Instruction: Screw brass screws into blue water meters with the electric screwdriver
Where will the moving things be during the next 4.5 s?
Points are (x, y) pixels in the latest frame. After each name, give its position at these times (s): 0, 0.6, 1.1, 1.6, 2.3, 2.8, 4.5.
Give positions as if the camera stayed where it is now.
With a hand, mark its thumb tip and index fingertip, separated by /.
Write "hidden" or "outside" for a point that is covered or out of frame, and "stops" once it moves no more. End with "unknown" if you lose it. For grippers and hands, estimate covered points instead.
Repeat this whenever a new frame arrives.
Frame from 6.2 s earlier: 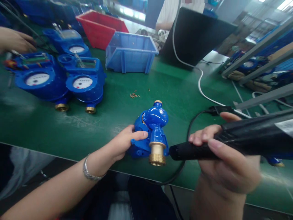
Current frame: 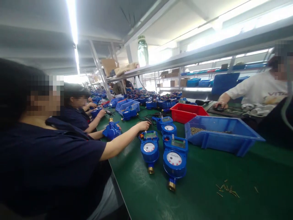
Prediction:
left hand: (158, 124)/(159, 122) (125, 114)/(138, 110) unknown

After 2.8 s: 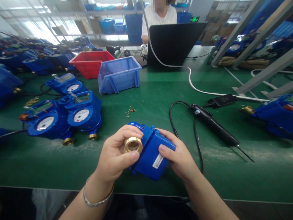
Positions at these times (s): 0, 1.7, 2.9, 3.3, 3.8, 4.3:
blue water meter: (147, 150) (157, 130) (140, 146) (132, 144) stops
left hand: (139, 152)/(140, 138) (154, 131)/(150, 124) (134, 134)/(136, 133) (118, 144)/(121, 136) (122, 171)/(131, 143) (123, 171)/(131, 143)
right hand: (158, 146)/(155, 130) (164, 116)/(159, 119) (144, 146)/(146, 132) (130, 143)/(139, 128) (129, 141)/(134, 125) (131, 173)/(133, 144)

